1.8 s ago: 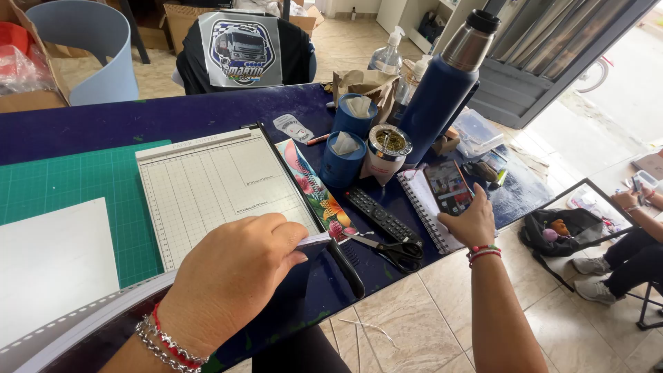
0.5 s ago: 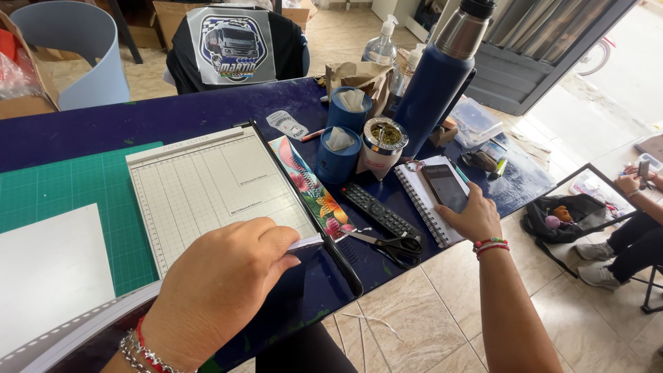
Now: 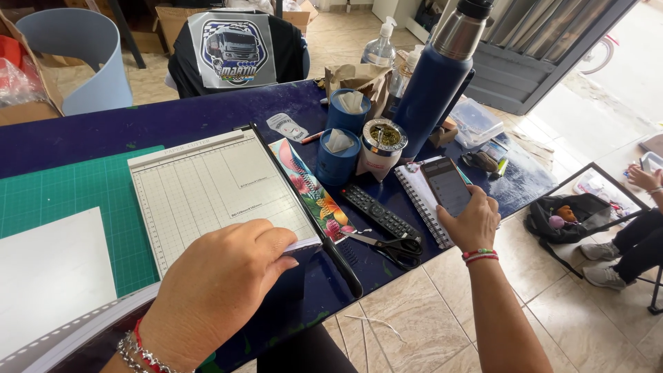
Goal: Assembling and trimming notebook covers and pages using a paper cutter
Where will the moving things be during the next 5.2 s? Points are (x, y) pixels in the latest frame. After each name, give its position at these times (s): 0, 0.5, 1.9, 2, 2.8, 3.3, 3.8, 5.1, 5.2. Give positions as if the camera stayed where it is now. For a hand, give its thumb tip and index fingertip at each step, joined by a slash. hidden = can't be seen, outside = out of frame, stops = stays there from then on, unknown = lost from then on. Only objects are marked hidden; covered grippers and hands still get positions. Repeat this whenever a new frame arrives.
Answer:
stack of punched lined notebook pages: (129, 314) (132, 312) (129, 314) (129, 315) (130, 314) (131, 315) (131, 314) (120, 334) (125, 331)
right hand: (440, 208)/(468, 189) (441, 209)/(471, 197) (442, 210)/(471, 201) (442, 210)/(470, 201) (442, 210)/(470, 201) (442, 210)/(470, 202) (442, 211)/(472, 202) (426, 195)/(453, 198) (424, 196)/(452, 196)

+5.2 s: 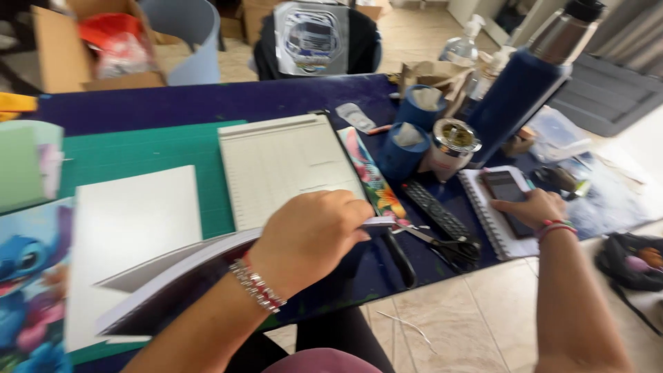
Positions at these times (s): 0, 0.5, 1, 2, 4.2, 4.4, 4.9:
stack of punched lined notebook pages: (223, 264) (303, 261) (299, 229) (43, 225) (188, 238) (188, 238) (161, 237)
sunset notebook cover: hidden (295, 270) (300, 231) (39, 226) (188, 238) (188, 238) (160, 235)
Stitch print with flowers: (29, 285) (29, 285) (29, 285) (29, 285) outside outside outside
left hand: (364, 241)/(355, 229) (372, 235)/(366, 220) (281, 209)/(266, 190) outside outside outside outside
right hand: (490, 202)/(520, 207) (355, 241)/(363, 242) (343, 217)/(343, 201) (312, 256)/(310, 242) (305, 259)/(310, 248) (205, 318)/(201, 288) (191, 297)/(153, 283)

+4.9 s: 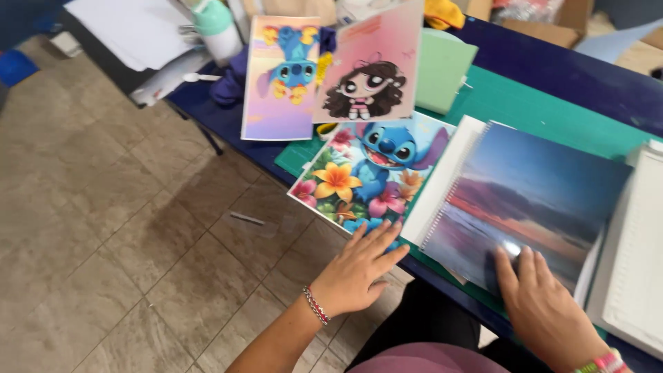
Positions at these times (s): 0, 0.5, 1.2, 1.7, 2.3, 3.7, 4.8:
stack of punched lined notebook pages: (523, 212) (548, 199) (609, 204) (605, 197) (597, 191) (614, 194) (613, 193)
sunset notebook cover: (523, 210) (571, 163) hidden hidden hidden hidden hidden
blank white sheet: (440, 176) (440, 176) (489, 207) (486, 203) (489, 203) (494, 201) (488, 198)
left hand: (388, 282)/(409, 248) (435, 271)/(436, 240) (464, 308)/(466, 275) (468, 279)/(463, 262) (478, 283)/(485, 241) (480, 268)/(486, 274) (472, 266)/(476, 272)
right hand: (519, 287)/(499, 249) (578, 276)/(582, 250) (645, 255)/(641, 235) (643, 252)/(641, 234) (637, 245)/(637, 225) (654, 246)/(649, 235) (653, 246)/(650, 226)

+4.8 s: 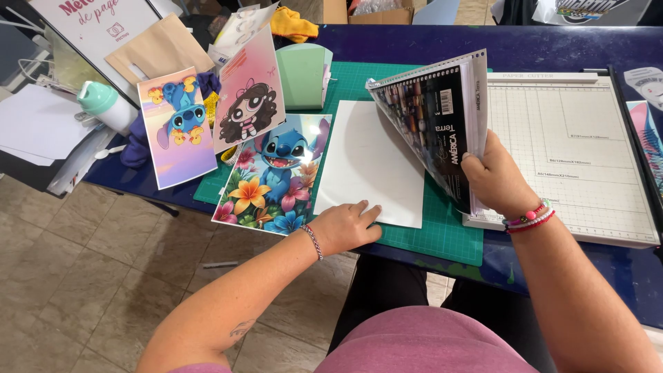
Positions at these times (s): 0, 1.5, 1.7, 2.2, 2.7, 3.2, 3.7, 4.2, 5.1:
stack of punched lined notebook pages: (437, 124) (442, 122) (443, 121) (440, 123) (433, 126) (391, 172) (390, 166) stops
sunset notebook cover: hidden hidden hidden hidden hidden (389, 169) (383, 166) (423, 101) (534, 141)
blank white sheet: (371, 164) (365, 135) (368, 141) (362, 128) (360, 131) (347, 117) stops
pink printed strip with duckling: hidden hidden hidden hidden hidden (278, 258) (231, 236) (252, 208) (535, 206)
left hand: (370, 222)/(373, 226) (392, 214)/(369, 184) (408, 261)/(385, 200) (380, 212)/(376, 187) (354, 210)/(356, 192) (220, 300)/(228, 285) (222, 287)/(225, 267) (250, 252)/(256, 248) (476, 241)/(488, 207)
right hand: (466, 152)/(465, 139) (471, 149)/(470, 136) (466, 149)/(465, 135) (459, 158)/(461, 142) (445, 179)/(441, 144) (379, 244)/(385, 208) (402, 230)/(382, 209) (528, 191)/(514, 175) (565, 187)/(564, 169)

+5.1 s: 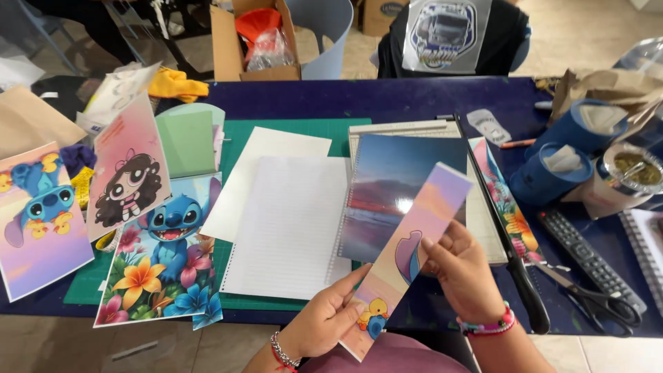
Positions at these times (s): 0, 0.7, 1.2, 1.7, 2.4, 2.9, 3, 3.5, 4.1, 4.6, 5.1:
pink printed strip with duckling: (406, 259) (415, 243) (408, 247) (409, 253) (400, 246) (409, 244) (411, 242) stops
left hand: (363, 304)/(371, 265) (356, 328)/(361, 305) (352, 327)/(356, 308) unknown
right hand: (425, 240)/(424, 220) (427, 223)/(438, 199) (433, 217)/(438, 198) (461, 192)/(461, 198) (404, 250)/(412, 255) (412, 262)/(419, 268) stops

